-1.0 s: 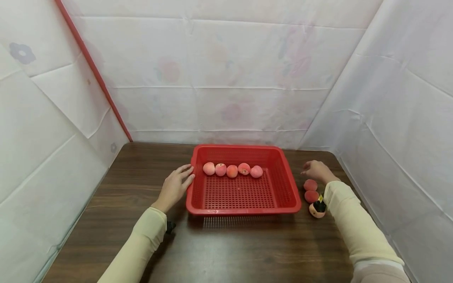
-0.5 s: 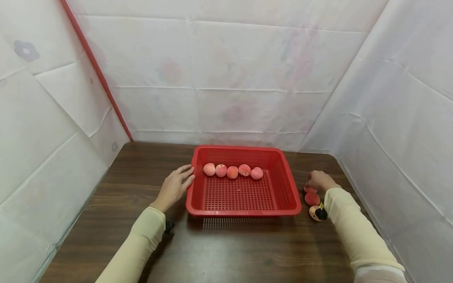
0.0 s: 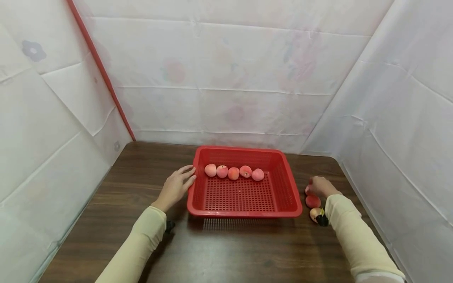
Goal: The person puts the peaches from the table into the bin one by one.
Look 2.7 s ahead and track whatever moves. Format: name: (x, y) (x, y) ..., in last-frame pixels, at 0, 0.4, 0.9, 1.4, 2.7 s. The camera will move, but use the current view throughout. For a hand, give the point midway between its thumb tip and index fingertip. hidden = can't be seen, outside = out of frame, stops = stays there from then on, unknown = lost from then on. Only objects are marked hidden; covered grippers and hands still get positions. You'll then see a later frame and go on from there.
pink peach: (311, 190) (310, 190) (311, 187) (310, 179) (297, 153)
right hand: (304, 190) (304, 189) (306, 185) (304, 177) (289, 151)

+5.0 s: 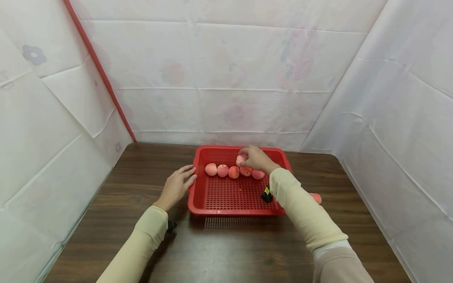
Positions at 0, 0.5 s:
pink peach: (242, 160) (232, 167)
right hand: (233, 160) (221, 167)

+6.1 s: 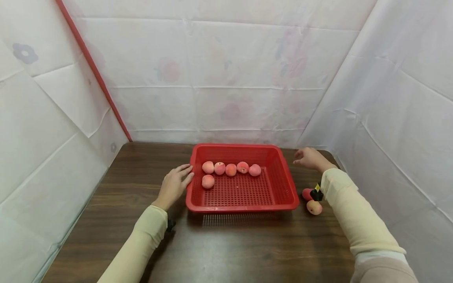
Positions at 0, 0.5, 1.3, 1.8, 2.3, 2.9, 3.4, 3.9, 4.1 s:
reddish-pink peach: (309, 194) (309, 194) (309, 194) (309, 194) (309, 187) (309, 174) (306, 164) (300, 156) (297, 151)
right hand: (290, 161) (294, 177) (302, 194) (302, 194) (302, 188) (301, 175) (299, 163) (294, 155) (291, 151)

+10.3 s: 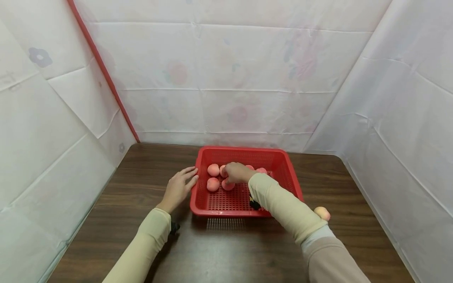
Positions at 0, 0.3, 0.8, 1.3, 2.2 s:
right hand: (217, 181) (219, 179) (223, 171) (233, 164) (262, 159)

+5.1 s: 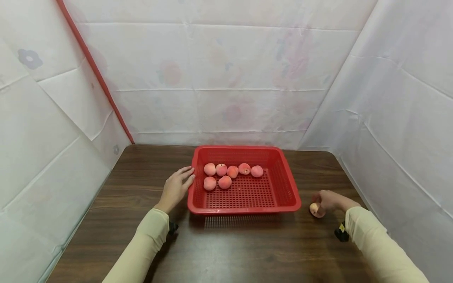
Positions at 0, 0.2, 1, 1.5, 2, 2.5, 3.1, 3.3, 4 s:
pale yellow peach: (317, 210) (318, 210) (317, 205) (316, 197) (315, 186) (310, 173) (298, 163) (293, 161) (277, 160)
right hand: (313, 210) (313, 210) (312, 205) (310, 198) (308, 186) (304, 173) (291, 164) (286, 163) (271, 160)

